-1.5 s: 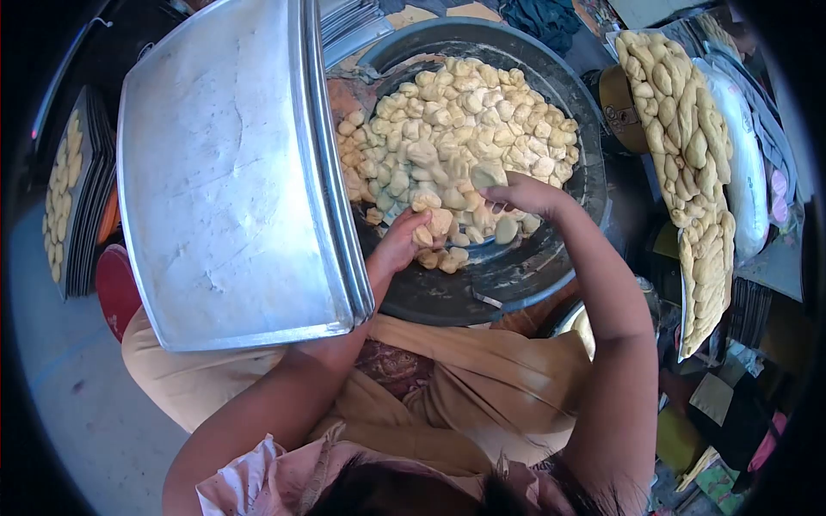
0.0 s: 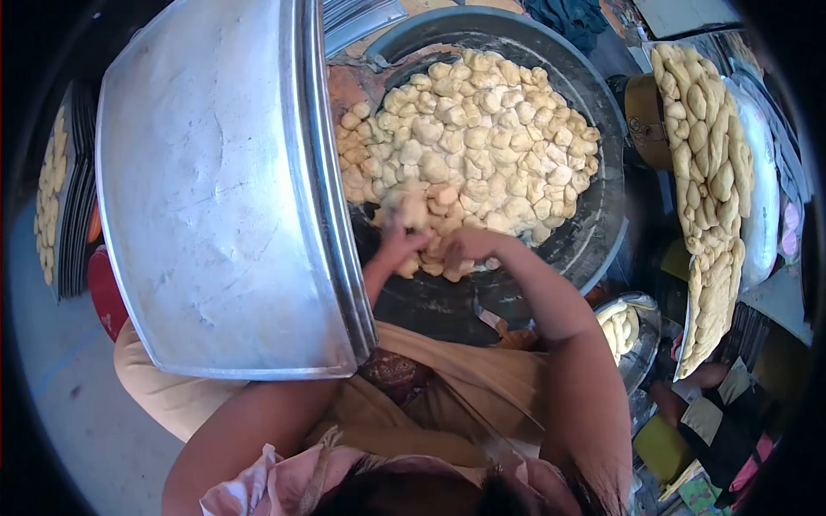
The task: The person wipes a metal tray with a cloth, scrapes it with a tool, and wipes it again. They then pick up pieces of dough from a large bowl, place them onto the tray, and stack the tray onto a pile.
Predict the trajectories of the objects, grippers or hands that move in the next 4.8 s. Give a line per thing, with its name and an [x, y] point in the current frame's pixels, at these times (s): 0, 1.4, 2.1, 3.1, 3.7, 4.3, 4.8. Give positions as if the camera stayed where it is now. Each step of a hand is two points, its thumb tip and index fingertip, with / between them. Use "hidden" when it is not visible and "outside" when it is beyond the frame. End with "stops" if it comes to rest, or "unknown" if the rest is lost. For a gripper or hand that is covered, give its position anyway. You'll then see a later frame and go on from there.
left hand: [423, 234]/[402, 199] [415, 219]/[408, 202] [414, 228]/[413, 217] [403, 211]/[401, 208] [412, 228]/[405, 218] [408, 227]/[404, 223] [381, 214]/[384, 210]
right hand: [452, 264]/[444, 260] [446, 194]/[451, 169] [457, 203]/[469, 186] [411, 251]/[410, 234] [424, 257]/[418, 240] [480, 220]/[495, 215] [432, 239]/[439, 236]

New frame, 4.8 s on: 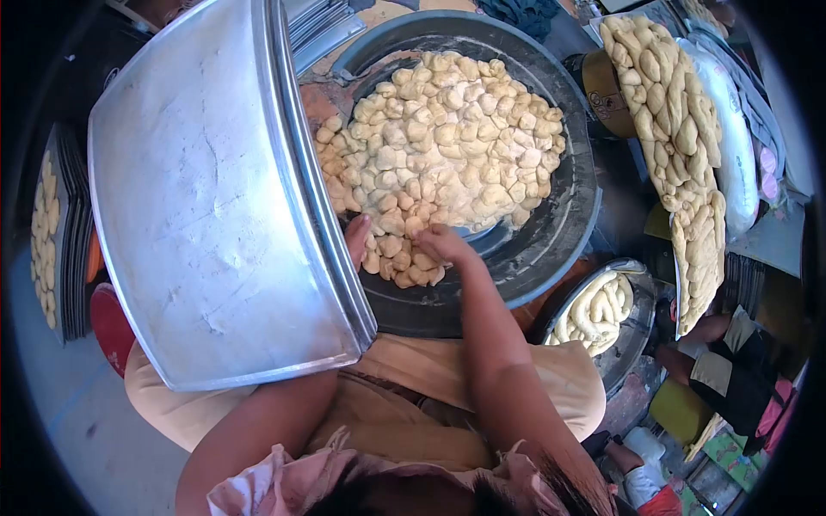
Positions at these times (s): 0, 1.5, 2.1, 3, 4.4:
bunch of dough pieces: [403, 243] [407, 239] [476, 225] [177, 203] [215, 236]
left hand: [364, 218]/[367, 215] [395, 278]/[396, 224] [475, 260]/[464, 218] [150, 320]/[110, 248] [106, 115]/[102, 97]
right hand: [416, 235]/[423, 232] [413, 285]/[427, 229] [493, 260]/[485, 212] [169, 286]/[148, 192] [101, 221]/[97, 200]

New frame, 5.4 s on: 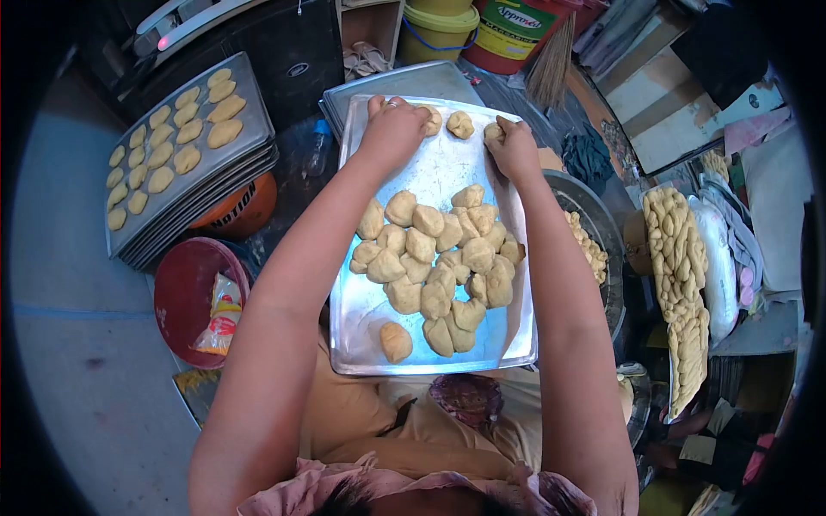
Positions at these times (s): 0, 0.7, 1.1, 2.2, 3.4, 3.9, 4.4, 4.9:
dough ball: hidden [372, 211] [382, 156] stops
dough ball: hidden [466, 180] [423, 154] hidden [423, 155] stops
dough ball: hidden hidden hidden hidden [416, 191] [389, 204] stops
dough ball: hidden hidden hidden hidden hidden hidden [455, 230] [467, 202]
left hand: [422, 131]/[422, 121] [368, 204]/[373, 187] [384, 170]/[378, 148] [447, 182]/[450, 164] [376, 160]/[369, 141] [387, 217]/[378, 189] [386, 190]/[377, 167] [451, 218]/[464, 191]
right hand: [494, 131]/[502, 121] [468, 187]/[474, 166] [411, 182]/[426, 156] [489, 167]/[506, 143] [415, 204]/[422, 179] [430, 210]/[438, 179] [452, 236]/[463, 211] [480, 235]/[487, 202]

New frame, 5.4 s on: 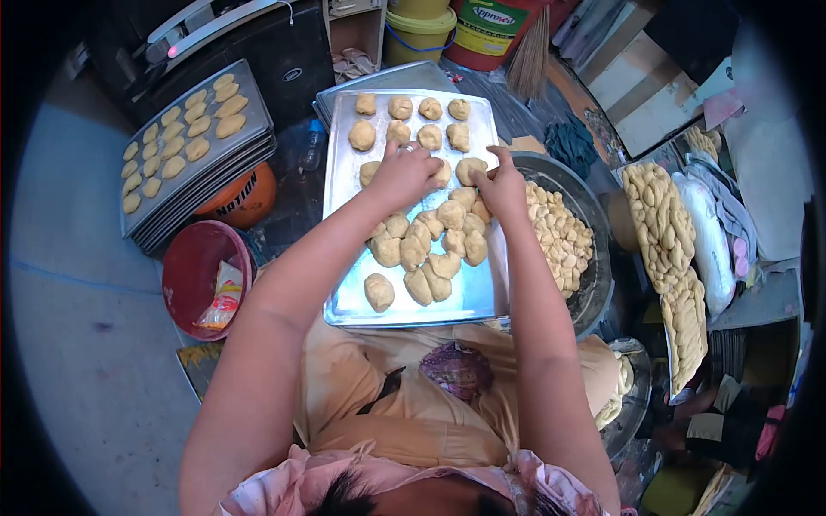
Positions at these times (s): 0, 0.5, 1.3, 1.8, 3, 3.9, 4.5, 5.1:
dough ball: hidden hidden hidden [439, 232] [393, 225] [415, 219] hidden hidden
dough ball: hidden hidden hidden hidden hidden [444, 245] [475, 214] [474, 215]
left hand: [436, 183]/[438, 170] [417, 217]/[413, 201] [359, 229]/[356, 215] [378, 235]/[377, 218] [364, 192]/[366, 180] [416, 223]/[427, 205] [427, 234]/[448, 227] [416, 222]/[418, 212]
right hand: [473, 172]/[486, 165] [463, 212]/[475, 195] [469, 178]/[476, 159] [435, 231]/[440, 216] [396, 220]/[398, 209] [445, 261]/[453, 237] [474, 224]/[482, 205] [464, 183]/[478, 162]

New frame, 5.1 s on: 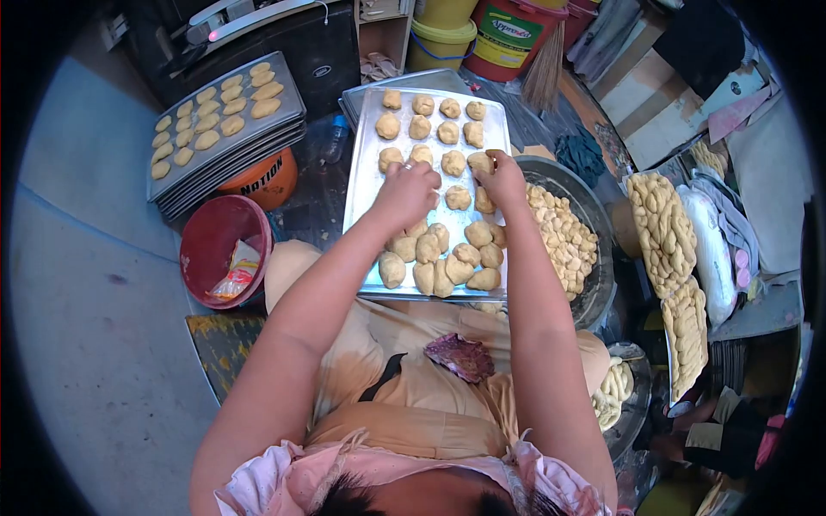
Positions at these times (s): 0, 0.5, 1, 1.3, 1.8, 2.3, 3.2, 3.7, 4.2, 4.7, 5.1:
small clump of dough pieces: hidden [458, 266] [459, 271] [459, 272] [463, 267] [462, 266] [574, 264] hidden hidden hidden hidden
dough ball: hidden hidden [399, 244] [399, 244] [399, 244] [399, 244] [399, 244] [406, 248] [412, 251] [432, 241] [434, 244]
dough ball: hidden hidden [414, 227] [414, 227] [414, 227] [414, 227] [414, 227] [428, 241] [442, 255] [462, 245] [467, 248]
dough ball: hidden hidden [387, 265] [387, 265] [387, 265] [387, 265] [387, 265] hidden hidden hidden [497, 240]
left hand: [432, 199]/[435, 191] [400, 264]/[398, 233] [437, 302]/[443, 275] [437, 299]/[444, 282] [449, 294]/[449, 276] [449, 292]/[448, 255] [555, 287]/[571, 254] [424, 246]/[433, 229] [414, 265]/[403, 247] [412, 278]/[404, 247] [442, 256]/[441, 229]
right hand: [477, 172]/[490, 155] [463, 260]/[484, 229] [457, 294]/[469, 255] [464, 291]/[472, 263] [467, 285]/[477, 258] [468, 284]/[476, 258] [569, 278]/[589, 259] [514, 261]/[521, 236] [445, 272]/[440, 243] [460, 260]/[469, 232] [491, 251]/[502, 231]

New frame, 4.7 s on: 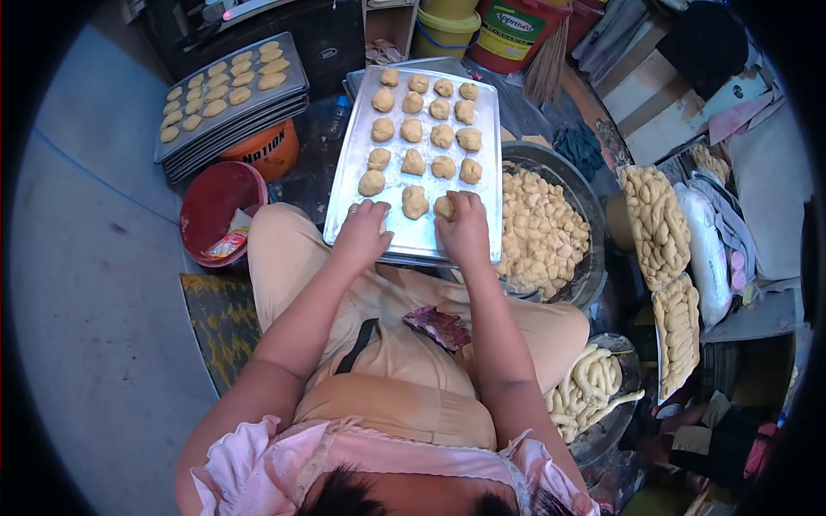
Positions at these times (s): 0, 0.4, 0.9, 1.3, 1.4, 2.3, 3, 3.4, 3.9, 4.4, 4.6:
dough ball: [414, 201] [416, 203] [404, 200] [404, 200] [404, 200] [404, 200] [404, 200] [407, 203] [402, 202] stops
dough ball: [444, 208] [446, 207] [441, 200] [440, 200] [440, 200] [440, 200] [440, 200] [437, 202] [432, 210] stops
left hand: [394, 236]/[388, 206] [421, 213]/[422, 188] [390, 197]/[390, 174] [377, 205]/[367, 181] [391, 202]/[384, 175] [376, 166]/[369, 152] [390, 170]/[385, 147] [405, 217]/[406, 194] [428, 219]/[434, 199] [379, 157]/[371, 142] [367, 142]/[360, 131]
right hand: [441, 221]/[450, 194] [469, 210]/[480, 191] [441, 219]/[452, 190] [461, 220]/[472, 200] [459, 218]/[469, 199] [453, 178]/[447, 152] [441, 175]/[437, 150] [431, 215]/[438, 188] [460, 209]/[468, 191] [476, 161]/[484, 148] [469, 124]/[478, 114]

